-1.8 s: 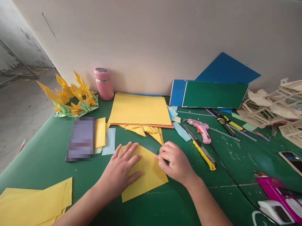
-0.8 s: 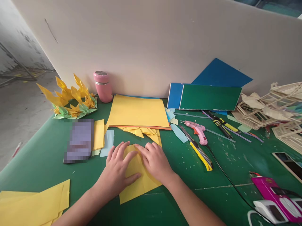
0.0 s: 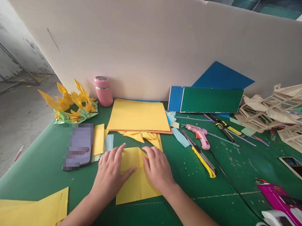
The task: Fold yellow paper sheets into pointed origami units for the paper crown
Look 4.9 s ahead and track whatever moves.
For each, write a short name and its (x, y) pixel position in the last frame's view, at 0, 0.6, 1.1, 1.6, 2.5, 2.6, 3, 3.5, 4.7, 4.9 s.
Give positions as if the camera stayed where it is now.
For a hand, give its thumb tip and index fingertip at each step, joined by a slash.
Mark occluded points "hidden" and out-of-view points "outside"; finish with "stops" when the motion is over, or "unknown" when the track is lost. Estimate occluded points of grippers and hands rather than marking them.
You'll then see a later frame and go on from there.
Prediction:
left hand: (132, 163)/(126, 144) (123, 155)/(116, 143) (129, 160)/(134, 164) (134, 169)/(140, 168) (136, 171)/(142, 169) (136, 171)/(143, 169) (137, 176)/(143, 169) (136, 177)/(142, 172) (145, 190)/(142, 170) (148, 189)/(143, 169)
right hand: (146, 156)/(142, 150) (146, 156)/(139, 151) (143, 159)/(138, 161) (145, 165)/(138, 164) (144, 166)/(139, 164) (144, 166)/(139, 165) (146, 163)/(137, 162) (145, 164)/(134, 154) (146, 162)/(128, 160) (145, 162)/(129, 159)

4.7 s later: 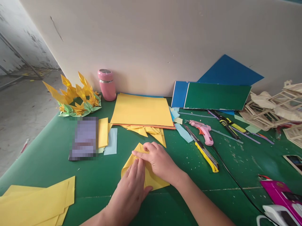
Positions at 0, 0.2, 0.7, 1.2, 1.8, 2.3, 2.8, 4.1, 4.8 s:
left hand: (148, 182)/(145, 162) (150, 180)/(146, 162) (145, 182)/(142, 162) (126, 186)/(124, 182) (130, 162)/(140, 159) (133, 159)/(141, 159) (140, 162)/(146, 156) (143, 164)/(145, 149) (143, 164)/(142, 150)
right hand: (149, 155)/(131, 153) (148, 155)/(132, 152) (148, 156)/(133, 150) (152, 157)/(133, 150) (138, 166)/(138, 143) (150, 149)/(146, 141) (154, 145)/(147, 145) (153, 150)/(148, 154) (153, 153)/(145, 152)

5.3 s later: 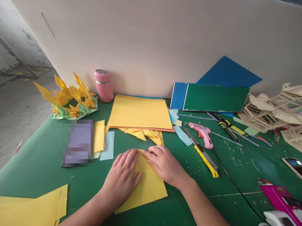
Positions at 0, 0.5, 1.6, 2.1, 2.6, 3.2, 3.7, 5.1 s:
left hand: (142, 169)/(141, 153) (142, 169)/(140, 152) (140, 167)/(139, 150) (140, 168)/(142, 153) (140, 168)/(140, 153) (135, 163)/(137, 158) (133, 162)/(133, 161) (126, 156)/(129, 161)
right hand: (147, 159)/(139, 151) (148, 159)/(138, 151) (160, 156)/(155, 162) (150, 155)/(149, 153) (148, 158)/(143, 161) (147, 161)/(144, 165) (150, 158)/(141, 156) (147, 161)/(137, 152)

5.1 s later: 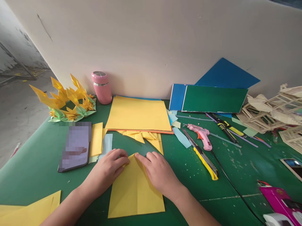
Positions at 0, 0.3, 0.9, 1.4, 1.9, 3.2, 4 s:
left hand: (124, 159)/(128, 164) (124, 160)/(130, 165) (127, 164)/(131, 167) (125, 164)/(130, 168) (125, 165)/(130, 170) (126, 164)/(130, 164) (121, 163)/(119, 170)

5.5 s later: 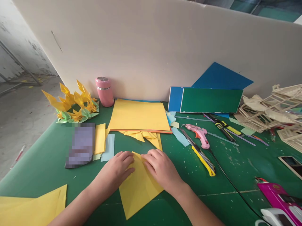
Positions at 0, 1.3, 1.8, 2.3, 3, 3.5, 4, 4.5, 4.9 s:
yellow paper sheet with creases: (140, 181) (138, 169) (136, 171) (136, 174) stops
left hand: (133, 165)/(134, 165) (137, 194)/(145, 187) (137, 199)/(149, 182) (144, 200)/(151, 182) (141, 200)/(148, 177) (145, 194)/(137, 157) (144, 197)/(140, 157) (144, 197)/(140, 156) (146, 196)/(140, 154)
right hand: (146, 160)/(140, 158) (152, 166)/(146, 150) (156, 169)/(159, 168) (152, 159)/(151, 150) (153, 156)/(156, 147) (144, 165)/(138, 168) (142, 169)/(135, 171) (141, 173)/(134, 172) (142, 173)/(136, 175)

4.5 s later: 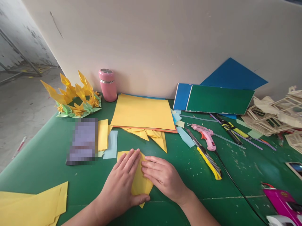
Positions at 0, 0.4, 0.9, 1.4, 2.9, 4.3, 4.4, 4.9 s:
left hand: (147, 197)/(143, 154) (149, 196)/(143, 153) (149, 196)/(143, 155) (149, 197)/(143, 155) (146, 195)/(143, 162) (147, 195)/(144, 158) (147, 195)/(145, 159) (146, 195)/(145, 161)
right hand: (145, 173)/(138, 171) (146, 173)/(139, 174) (146, 175)/(140, 172) (147, 175)/(139, 172) (146, 175)/(139, 174) (146, 175)/(138, 175) (146, 175)/(138, 175) (147, 160)/(139, 155)

